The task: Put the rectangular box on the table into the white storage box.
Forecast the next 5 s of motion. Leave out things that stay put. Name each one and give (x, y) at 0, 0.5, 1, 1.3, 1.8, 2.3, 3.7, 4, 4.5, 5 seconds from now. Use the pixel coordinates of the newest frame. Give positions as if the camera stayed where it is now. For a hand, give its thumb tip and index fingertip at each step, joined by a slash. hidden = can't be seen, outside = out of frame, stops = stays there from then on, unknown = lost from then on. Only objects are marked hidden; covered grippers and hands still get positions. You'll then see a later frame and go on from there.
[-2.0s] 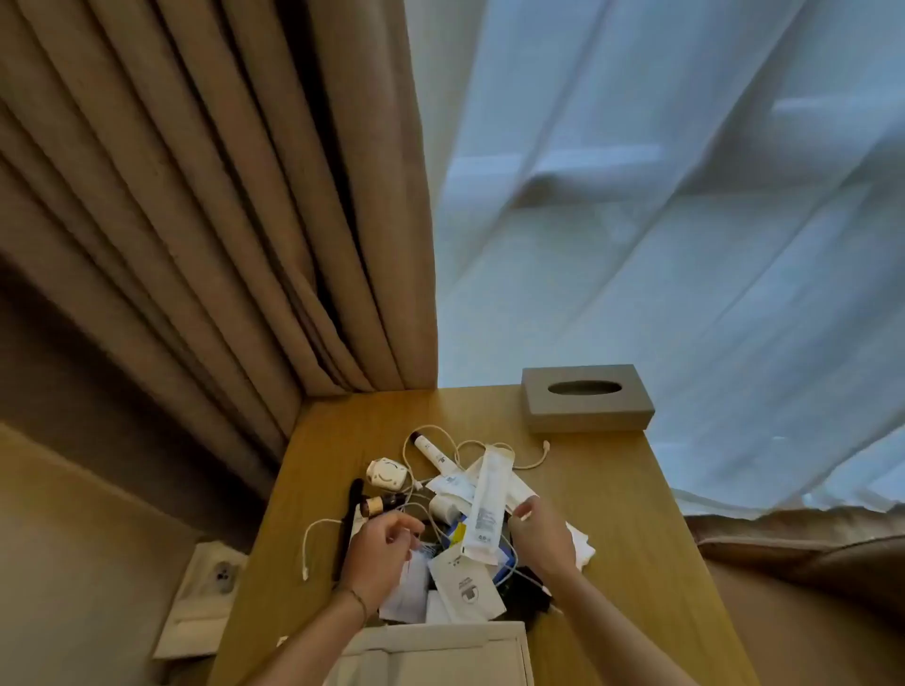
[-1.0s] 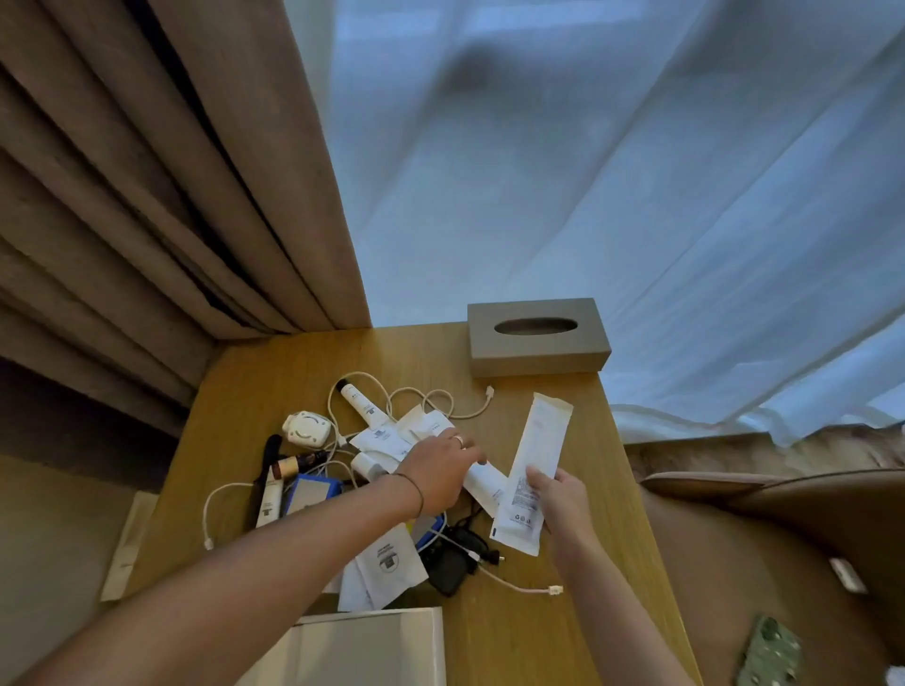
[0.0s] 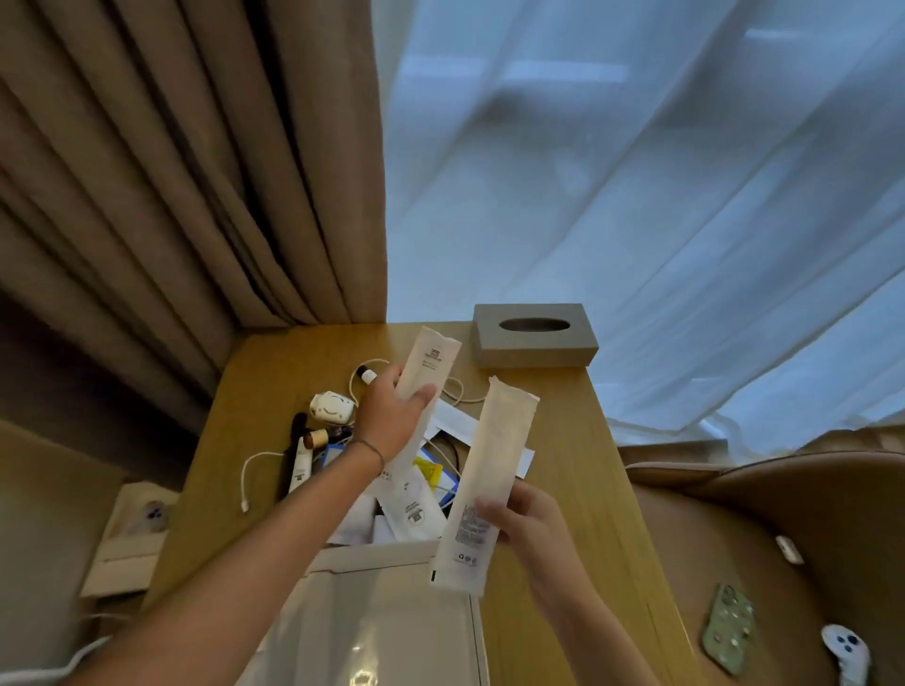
long white paper packet: (485, 487) (369, 625) (355, 669) (358, 672) outside stops
long white paper packet: (417, 396) (233, 539) (183, 625) (248, 661) (370, 647) (393, 677) (384, 653) stops
long white paper packet: (474, 431) (474, 431) (474, 431) (474, 431) (474, 431) (474, 431) (460, 414) (483, 431) (466, 479) (430, 585)
small white sachet: (412, 506) (412, 506) (412, 506) (412, 506) (412, 506) (412, 506) (412, 506) (412, 506) (422, 513) (360, 482)
left hand: (431, 382)/(422, 374) (252, 486)/(247, 473) (205, 558)/(192, 551) (264, 604)/(257, 576) (379, 627)/(376, 608) (405, 647)/(374, 663) (402, 495)/(408, 499) (405, 502)/(432, 477) (416, 503)/(432, 486) (374, 470)/(367, 451)
right hand: (477, 505)/(467, 495) (361, 647)/(362, 618) (347, 680)/(360, 674) (345, 678)/(372, 677) (411, 611)/(403, 627) (426, 595)/(416, 610) (485, 431)/(478, 431) (475, 419)/(475, 407) (468, 459)/(462, 452) (426, 574)/(416, 551)

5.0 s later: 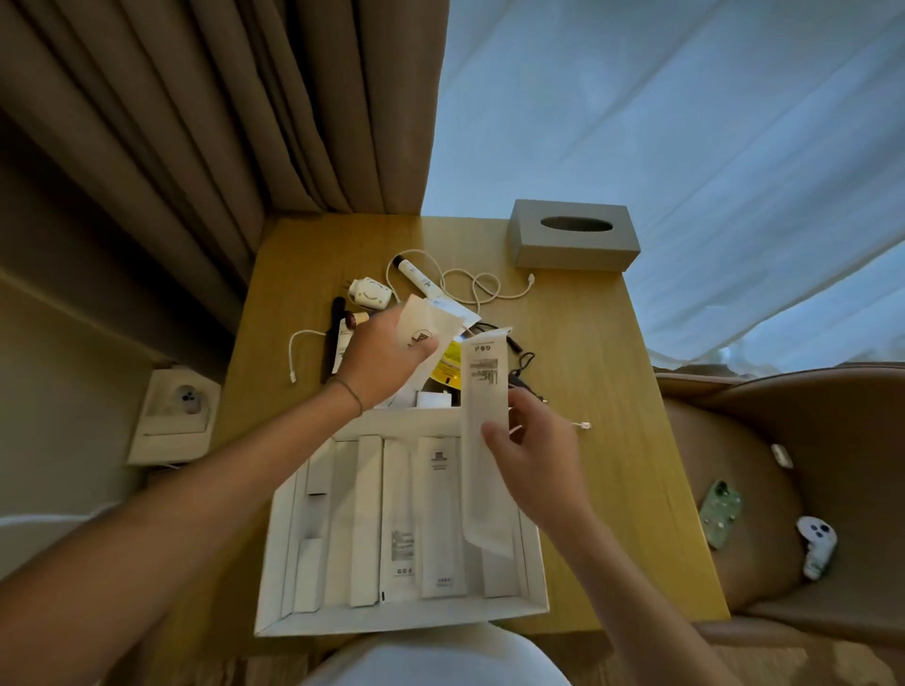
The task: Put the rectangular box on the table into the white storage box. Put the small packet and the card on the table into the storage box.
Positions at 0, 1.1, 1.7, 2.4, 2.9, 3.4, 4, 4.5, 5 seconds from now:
long white paper packet: (486, 438) (470, 550) (457, 524) stops
small white sachet: (421, 347) (367, 468) (397, 534) (411, 558) stops
small white sachet: (455, 311) (455, 311) (455, 311) (455, 311) (455, 311) (437, 308) (457, 302) (434, 419) (409, 476)
translucent packet with patterned top: (400, 374) (400, 374) (400, 374) (400, 374) (400, 374) (400, 374) (399, 385) (394, 358) (359, 371)
left hand: (433, 338)/(425, 321) (369, 450)/(367, 432) (409, 523)/(412, 491) (416, 515)/(427, 490) (418, 387)/(430, 385) (371, 367)/(382, 363) (412, 365)/(387, 359) (399, 348)/(383, 336) (361, 366)/(346, 350)
right hand: (490, 423)/(481, 404) (457, 496)/(452, 502) (441, 480)/(460, 500) (473, 383)/(472, 398) (474, 302)/(463, 305) (441, 312)/(454, 293) (457, 299)/(455, 284) (434, 416)/(433, 408) (427, 482)/(419, 480)

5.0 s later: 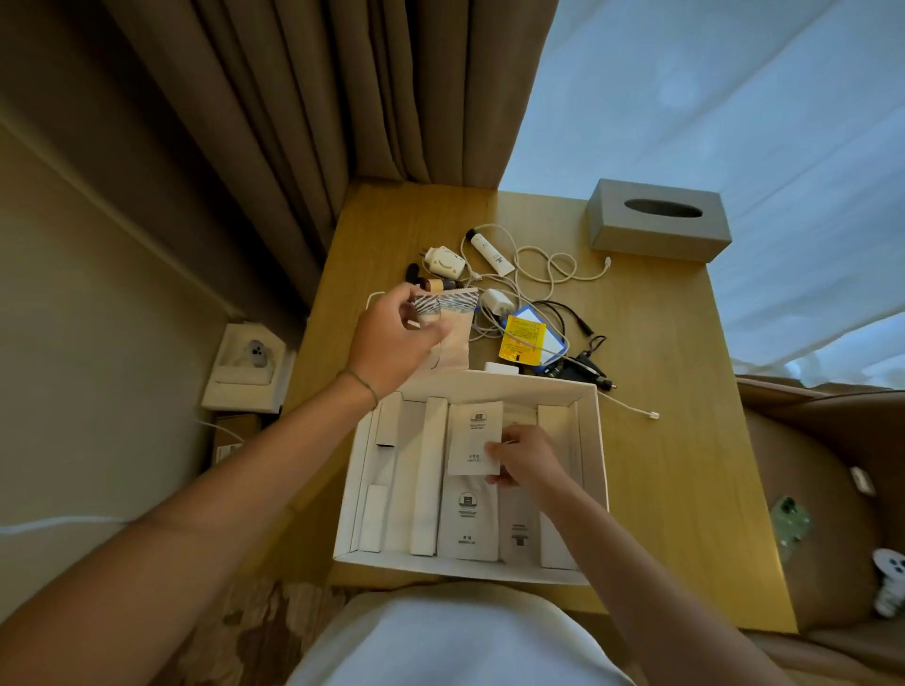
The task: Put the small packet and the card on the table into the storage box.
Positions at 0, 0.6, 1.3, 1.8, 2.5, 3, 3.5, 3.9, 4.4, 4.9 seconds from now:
translucent packet with patterned top: (444, 328) (466, 431) (514, 520) stops
yellow packet: (522, 341) (522, 341) (522, 341) (522, 341) (528, 336) (521, 297) (514, 362) (510, 419) (507, 435) (502, 446)
white tube with black cap: (417, 309) (417, 309) (417, 309) (417, 309) (417, 309) (418, 313) (418, 307) (403, 302) (391, 314) (416, 447)
left hand: (450, 321)/(437, 305) (466, 422)/(464, 395) (523, 506)/(512, 497) (534, 432)/(526, 432) (428, 317)/(434, 319) (420, 302)/(418, 296) (428, 323)/(413, 291) (420, 306)/(399, 284) (409, 316)/(392, 272) (443, 416)/(433, 393)
right hand: (493, 447)/(485, 444) (508, 419)/(512, 441) (562, 419)/(559, 438) (571, 339)/(564, 352) (539, 329)/(537, 312) (530, 286)/(529, 282) (525, 363)/(529, 345) (530, 402)/(522, 391) (534, 427)/(524, 419) (516, 436)/(514, 428)

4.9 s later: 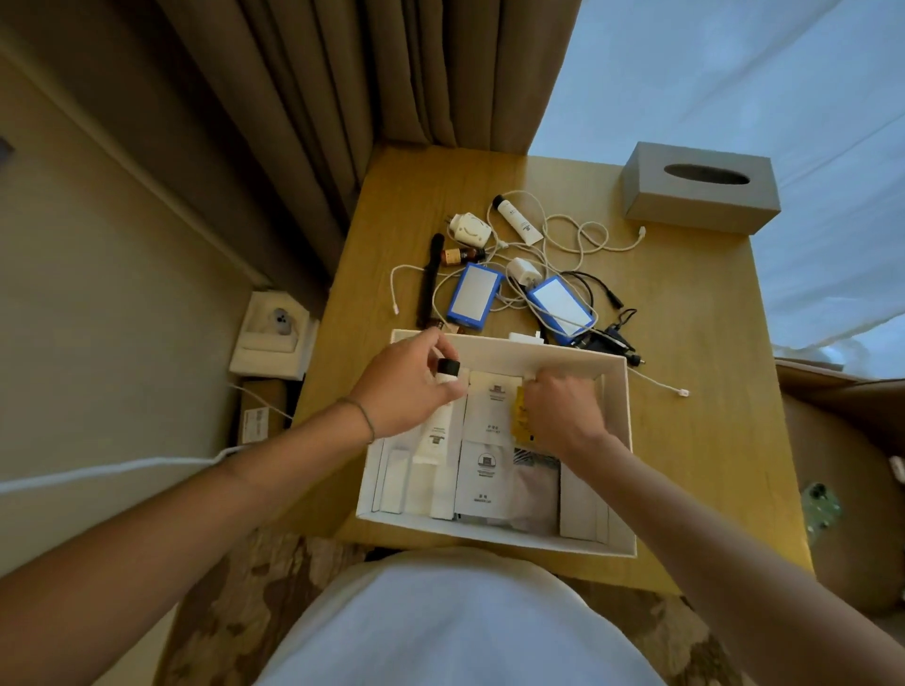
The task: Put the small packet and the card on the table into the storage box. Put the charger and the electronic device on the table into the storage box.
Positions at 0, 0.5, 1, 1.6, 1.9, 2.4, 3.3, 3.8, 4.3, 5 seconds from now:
yellow packet: (523, 417) hidden hidden (539, 407) stops
white tube with black cap: (438, 413) (422, 474) stops
large white charger block: (525, 338) (525, 338) (525, 338) (525, 338) (518, 345) (511, 341) (586, 286) (530, 357) (491, 383) (487, 385)
small white charger cube: (523, 272) (523, 272) (523, 272) (523, 272) (523, 272) (523, 272) (526, 268) (495, 234) (444, 316) (481, 428)
left hand: (466, 383)/(457, 360) (448, 459)/(446, 428) (424, 439)/(445, 415) (490, 319)/(487, 326) (463, 278)/(463, 293) (479, 276)/(482, 283) (532, 263)/(531, 259) (478, 206)/(489, 222) (446, 302)/(451, 300) (494, 443)/(480, 410)
right hand: (538, 407)/(537, 399) (508, 395)/(503, 399) (513, 386)/(502, 386) (528, 334)/(524, 324) (530, 351)/(495, 331) (518, 355)/(500, 315) (583, 286)/(578, 291) (526, 365)/(529, 354) (492, 385)/(496, 384) (481, 406)/(481, 415)

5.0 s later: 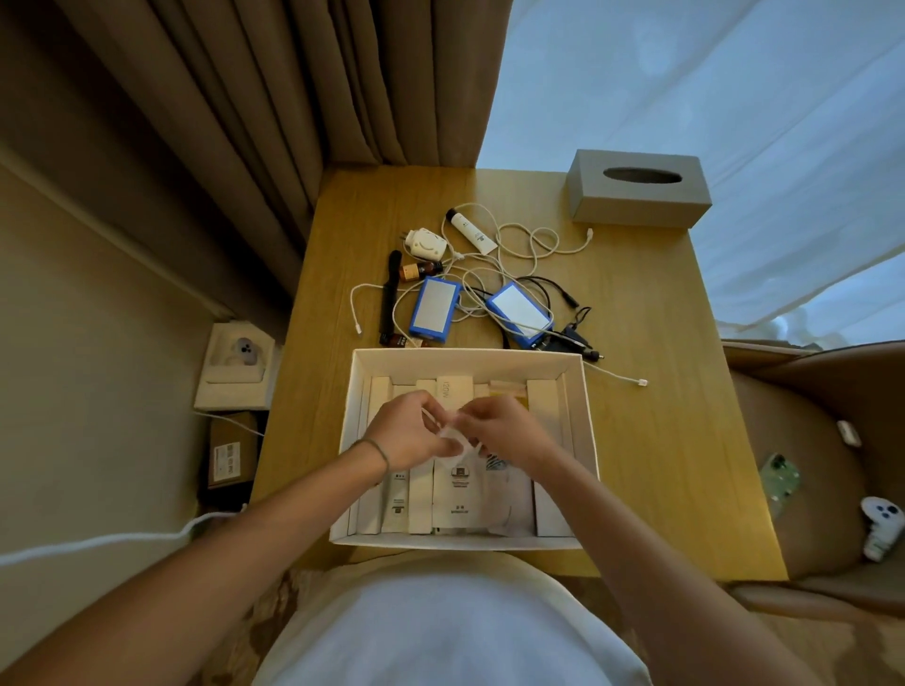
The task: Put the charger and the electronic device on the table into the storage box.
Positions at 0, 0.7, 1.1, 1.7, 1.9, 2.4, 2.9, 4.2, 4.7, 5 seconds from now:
white tube with black cap: (471, 232) (471, 232) (471, 232) (471, 232) (471, 232) (465, 223) (464, 219) (397, 474) (390, 491) (399, 481)
small brown bottle: (419, 270) (419, 270) (419, 270) (419, 270) (434, 267) (410, 250) (371, 269) (323, 397) (353, 420) (425, 461)
left hand: (464, 452)/(448, 421) (434, 410)/(440, 407) (461, 346)/(469, 345) (417, 276)/(429, 264) (417, 271)/(434, 255) (412, 255)/(414, 229) (369, 254)/(375, 244) (324, 370)/(337, 361) (367, 396)/(368, 370) (447, 446)/(437, 425)
right hand: (449, 416)/(450, 425) (454, 435)/(464, 441) (493, 336)/(492, 349) (498, 267)/(491, 261) (497, 259)/(489, 258) (478, 235)/(474, 222) (461, 237)/(470, 225) (383, 458)/(392, 441) (408, 440)/(407, 419) (479, 412)/(470, 400)

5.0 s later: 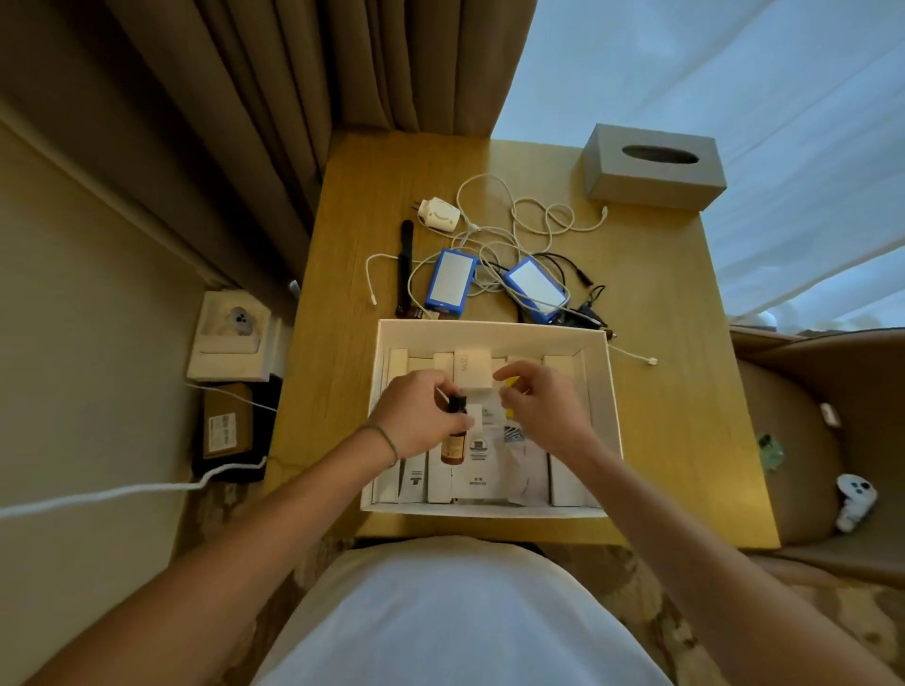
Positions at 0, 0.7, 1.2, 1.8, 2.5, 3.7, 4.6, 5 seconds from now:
small brown bottle: (454, 431) (477, 477) stops
black power adapter with cable: (580, 321) (580, 321) (577, 327) (617, 268) (537, 175) (460, 247) (486, 286) (491, 316)
left hand: (474, 418)/(464, 397) (488, 440)/(474, 446) (517, 311)/(522, 318) (548, 266)/(561, 266) (542, 118)/(549, 161) (499, 240)/(456, 241) (513, 335)/(503, 237) (500, 351)/(500, 298)
right hand: (503, 386)/(494, 373) (520, 369)/(504, 363) (579, 336)/(565, 315) (608, 273)/(611, 256) (581, 202)/(546, 228) (532, 251)/(523, 269) (513, 306)/(515, 324) (536, 322)/(533, 319)

